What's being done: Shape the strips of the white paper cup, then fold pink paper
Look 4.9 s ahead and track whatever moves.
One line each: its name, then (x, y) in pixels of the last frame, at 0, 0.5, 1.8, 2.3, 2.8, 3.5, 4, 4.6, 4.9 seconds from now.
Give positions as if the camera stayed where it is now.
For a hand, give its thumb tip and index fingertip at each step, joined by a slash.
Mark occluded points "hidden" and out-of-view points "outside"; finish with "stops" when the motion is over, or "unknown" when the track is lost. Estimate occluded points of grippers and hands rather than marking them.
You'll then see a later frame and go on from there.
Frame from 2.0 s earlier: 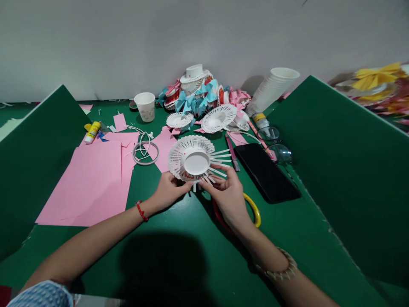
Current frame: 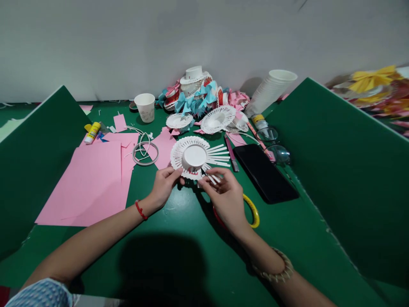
white paper cup cut into woven strips: (194, 157) (191, 161) (180, 164) (181, 165) (182, 167) (186, 167) (200, 156) (195, 155) (197, 154)
left hand: (184, 168)/(184, 179) (192, 178)/(192, 175) (196, 173)/(180, 154) (196, 175)/(179, 154) (198, 177)/(182, 159) (202, 179)/(194, 170) (199, 180)/(197, 172) (202, 174)/(198, 173) (202, 176)/(199, 177)
right hand: (200, 180)/(208, 173) (208, 177)/(208, 177) (198, 182)/(215, 170) (199, 182)/(211, 172) (201, 184)/(215, 176) (200, 184)/(217, 181) (209, 176)/(209, 176) (200, 180)/(201, 179) (200, 181)/(200, 180)

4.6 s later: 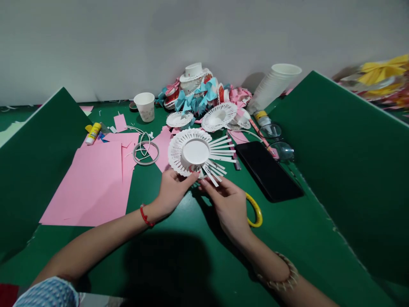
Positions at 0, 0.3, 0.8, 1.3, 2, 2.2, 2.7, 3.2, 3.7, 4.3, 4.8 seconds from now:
white paper cup cut into woven strips: (195, 153) (197, 153) (199, 154) (203, 155) (199, 153) (203, 156) (201, 157) (190, 154) (196, 156) (203, 159) (204, 159)
left hand: (202, 173)/(199, 172) (203, 175)/(200, 176) (203, 180)/(202, 180) (202, 180)/(201, 186) (196, 176)/(197, 174) (199, 180)/(200, 177) (201, 180)/(198, 178) (197, 173)/(193, 178) (197, 177)/(195, 176) (197, 182)/(197, 183) (200, 183)/(199, 177)
right hand: (201, 180)/(202, 178) (201, 180)/(201, 179) (203, 181)/(203, 178) (202, 182)/(202, 181) (201, 182)/(209, 173) (205, 179)/(213, 173) (200, 180)/(214, 175) (199, 184)/(194, 178) (202, 185)/(198, 186) (203, 181)/(205, 182) (202, 180)/(206, 183)

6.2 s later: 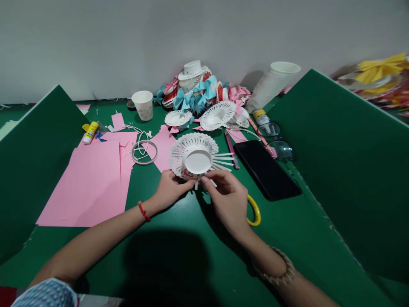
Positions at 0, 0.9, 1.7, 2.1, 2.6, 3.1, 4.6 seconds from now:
white paper cup cut into woven strips: (196, 159) (186, 159) (181, 157) (183, 158) (197, 164) (195, 162) (189, 160)
left hand: (199, 181)/(196, 174) (198, 177)/(191, 164) (193, 170)/(183, 153) (192, 171)/(185, 158) (194, 176)/(198, 168) (198, 180)/(198, 169) (199, 178)/(191, 164)
right hand: (201, 178)/(205, 178) (197, 180)/(205, 178) (198, 187)/(189, 183) (199, 183)/(192, 181) (201, 182)/(198, 183) (200, 181)/(202, 181) (197, 182)/(201, 182)

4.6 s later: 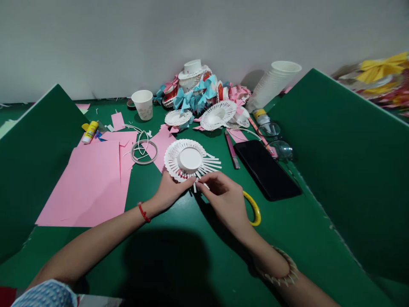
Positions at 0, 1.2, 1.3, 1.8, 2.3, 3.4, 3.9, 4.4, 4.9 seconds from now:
white paper cup cut into woven strips: (189, 160) (198, 165) (195, 163) (187, 158) (189, 159) (200, 159) (203, 163) (200, 161) (198, 162)
left hand: (199, 178)/(191, 164) (197, 180)/(200, 173) (197, 178)/(199, 171) (199, 179)/(193, 170) (195, 177)/(193, 168) (199, 182)/(200, 177) (200, 184)/(197, 176) (181, 165)/(179, 178) (174, 160)/(179, 165)
right hand: (197, 182)/(201, 182) (201, 183)/(201, 187) (201, 183)/(199, 185) (201, 186)/(195, 185) (200, 186)/(196, 184) (197, 182)/(207, 176) (198, 180)/(199, 180) (198, 180)/(201, 183) (197, 181)/(201, 184)

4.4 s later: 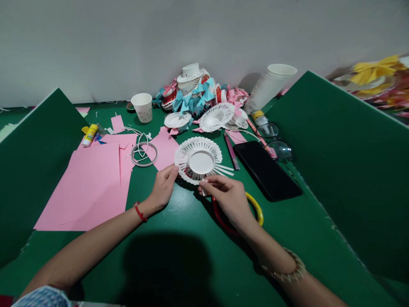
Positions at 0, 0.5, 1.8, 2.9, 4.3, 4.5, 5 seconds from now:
white paper cup cut into woven strips: (200, 162) (198, 163) (202, 158) (193, 159) stops
left hand: (181, 166)/(180, 180) (174, 161)/(180, 166) (199, 185)/(197, 181) (198, 181)/(194, 180) stops
right hand: (199, 181)/(201, 184) (197, 182)/(202, 186) (203, 180)/(201, 184) (197, 182)/(198, 182) (198, 186)/(193, 183) stops

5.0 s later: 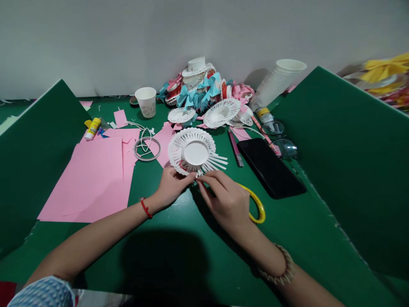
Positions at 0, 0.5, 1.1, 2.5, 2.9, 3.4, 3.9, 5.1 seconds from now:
white paper cup cut into woven strips: (194, 153) (203, 160) (203, 155) (198, 152) (198, 152) (195, 154) (189, 152) (203, 160)
right hand: (200, 181)/(197, 180) (203, 180)/(204, 183) (203, 177)/(206, 179) (203, 176)/(218, 161) (201, 177)/(215, 163) (200, 178)/(216, 162) (201, 180)/(198, 175) (205, 180)/(206, 182)

